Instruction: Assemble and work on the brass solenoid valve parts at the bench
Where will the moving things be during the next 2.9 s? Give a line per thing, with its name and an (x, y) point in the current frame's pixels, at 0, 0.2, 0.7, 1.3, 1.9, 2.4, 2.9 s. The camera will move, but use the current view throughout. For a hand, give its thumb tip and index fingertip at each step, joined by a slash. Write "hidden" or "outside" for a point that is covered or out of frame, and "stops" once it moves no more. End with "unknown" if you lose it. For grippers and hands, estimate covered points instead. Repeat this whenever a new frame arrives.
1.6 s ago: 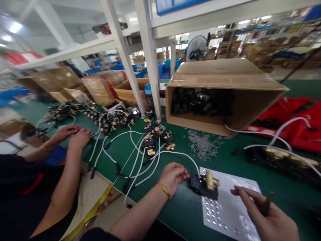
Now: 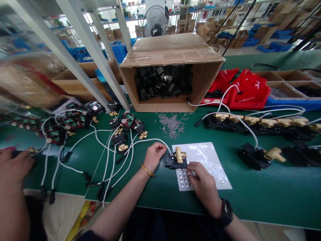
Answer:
dark metal tweezers: (194, 175) (195, 179) (192, 174) (185, 168) (182, 166) (181, 167) hidden
left hand: (168, 149)/(166, 149) (169, 150)/(168, 150) (170, 153)/(171, 154) (165, 141)/(167, 136) (157, 159)/(159, 156) (168, 167)/(170, 167) (154, 139)/(158, 141)
right hand: (191, 171)/(187, 171) (192, 174)/(186, 169) (191, 173)/(185, 171) (185, 168)/(182, 150) (181, 168)/(181, 152) stops

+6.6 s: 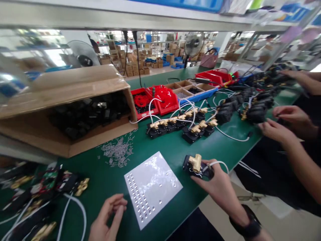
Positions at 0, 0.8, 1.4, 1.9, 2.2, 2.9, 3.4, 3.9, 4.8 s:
black valve with brass fitting, circuit board and white cable: (197, 167) (106, 181) (111, 195) (106, 198) (106, 197) (107, 198) (106, 193) stops
black plastic cover with white label: hidden (109, 175) (116, 188) (109, 193) (109, 192) (107, 194) (143, 152) stops
dark metal tweezers: (205, 169) (118, 185) (119, 173) (115, 168) (114, 169) hidden hidden (128, 175) (119, 185)
right hand: (193, 176)/(200, 164) (113, 170)/(108, 185) (109, 197)/(114, 189) (99, 186)/(108, 177) (99, 183)/(107, 175) (108, 205)/(94, 191) (140, 155)/(142, 146) (117, 180)/(121, 181) (103, 198)/(104, 200)

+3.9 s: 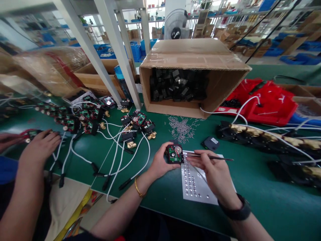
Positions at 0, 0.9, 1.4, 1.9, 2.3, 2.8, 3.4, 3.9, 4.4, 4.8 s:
dark metal tweezers: (211, 157) (200, 159) (188, 183) (194, 167) (201, 146) (202, 160) (190, 182) (202, 148) (222, 158) (216, 175)
left hand: (181, 168)/(173, 144) (184, 169)/(178, 146) (178, 157)/(173, 142) (181, 158)/(174, 142) (183, 161)/(174, 143) (185, 160)/(174, 142) (180, 156)/(174, 143) (183, 158)/(173, 142) (178, 157)/(171, 143) (180, 157)/(171, 141)
right hand: (201, 154)/(196, 155) (182, 157)/(180, 158) (178, 162)/(173, 157) (181, 157)/(175, 153) (187, 143)/(187, 145) (185, 156)/(182, 152) (182, 165)/(176, 157) (188, 145)/(185, 147) (219, 157)/(216, 155) (212, 176)/(205, 170)

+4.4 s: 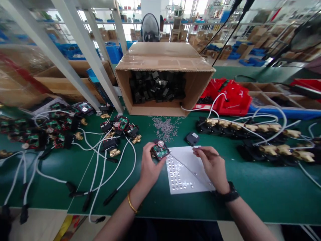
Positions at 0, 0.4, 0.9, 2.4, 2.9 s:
black valve with brass fitting, circuit board and white cable: (160, 151) (160, 150) (160, 150) (161, 150) (165, 156)
dark metal tweezers: (201, 150) (198, 167) (209, 172) (201, 172) (199, 163)
left hand: (163, 156)/(154, 144) (164, 157)/(155, 142) (165, 158)/(155, 143) (165, 159)/(156, 143) (170, 168)/(162, 147)
right hand: (198, 150)/(196, 148) (194, 169)/(188, 164) (207, 168)/(198, 169) (190, 169)/(189, 171) (194, 160)/(192, 160)

